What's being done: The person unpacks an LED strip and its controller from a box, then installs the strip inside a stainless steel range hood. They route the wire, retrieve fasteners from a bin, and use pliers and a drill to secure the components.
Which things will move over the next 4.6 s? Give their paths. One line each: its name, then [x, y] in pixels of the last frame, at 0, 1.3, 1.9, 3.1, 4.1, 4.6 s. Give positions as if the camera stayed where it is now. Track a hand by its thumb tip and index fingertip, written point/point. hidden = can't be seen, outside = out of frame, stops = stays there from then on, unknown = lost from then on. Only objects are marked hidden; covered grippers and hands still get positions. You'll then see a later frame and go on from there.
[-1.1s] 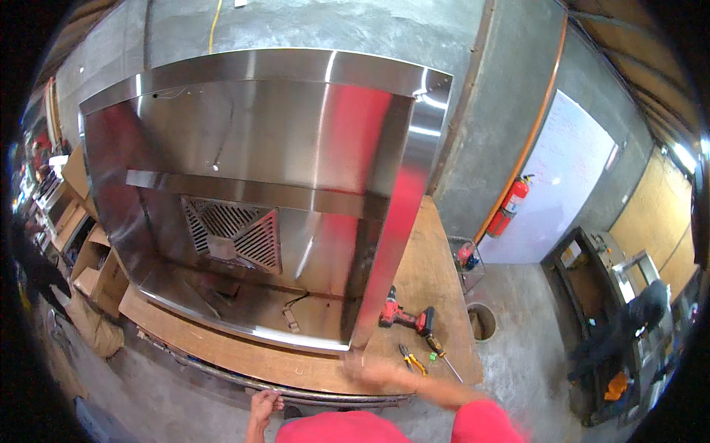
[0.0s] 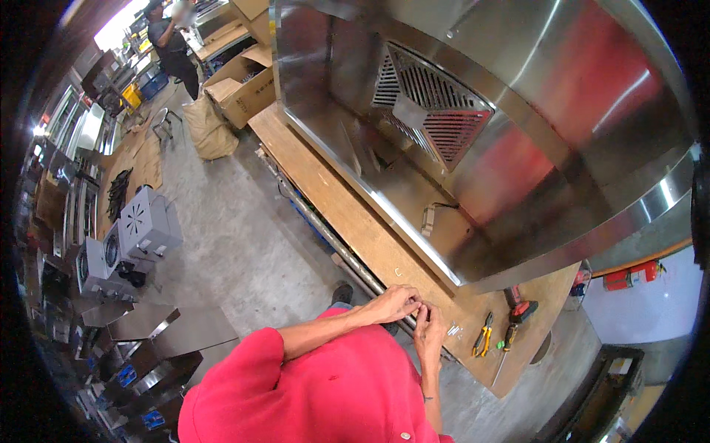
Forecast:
red and black cordless drill: [518, 307] [518, 307] [518, 307] [489, 378] [468, 368] [467, 369]
small metal fastener: [422, 303] [383, 285] [394, 289] hidden [451, 319] [449, 322]
left hand: [418, 305]/[417, 300] [390, 289]/[386, 287] [398, 296]/[396, 292] [437, 318]/[445, 318] [452, 319]/[453, 317] [447, 318]/[450, 319]
right hand: [425, 308]/[424, 303] [414, 364]/[413, 369] [506, 339]/[515, 337] [468, 378]/[472, 377] [448, 368]/[451, 365] [447, 369]/[448, 366]

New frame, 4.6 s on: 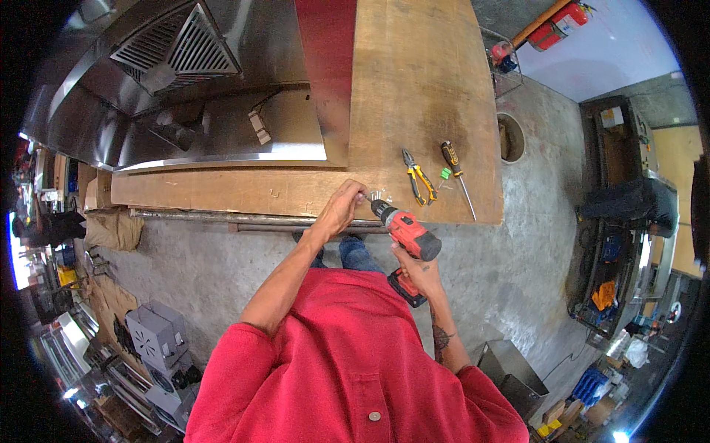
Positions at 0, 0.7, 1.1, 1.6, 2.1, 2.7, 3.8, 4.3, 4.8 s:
red and black cordless drill: [409, 236] [403, 229] [389, 211] [318, 198] [246, 239] [215, 254] [170, 329] [167, 334] [174, 328]
small metal fastener: [364, 196] hidden hidden [252, 250] [242, 300] [217, 327] [234, 378] [232, 385] [224, 388]
left hand: [358, 194]/[363, 192] [313, 198]/[307, 190] [310, 203]/[307, 201] [252, 253]/[248, 245] [241, 305]/[236, 296] [218, 331]/[216, 325] [228, 378]/[226, 378] [228, 384]/[226, 386] [223, 387]/[221, 388]
right hand: [395, 247]/[397, 241] [390, 242]/[391, 243] [379, 229]/[379, 224] [317, 222]/[316, 210] [256, 259]/[257, 252] [229, 270]/[238, 262] [183, 334]/[186, 332] [181, 340]/[184, 337] [188, 331]/[192, 331]

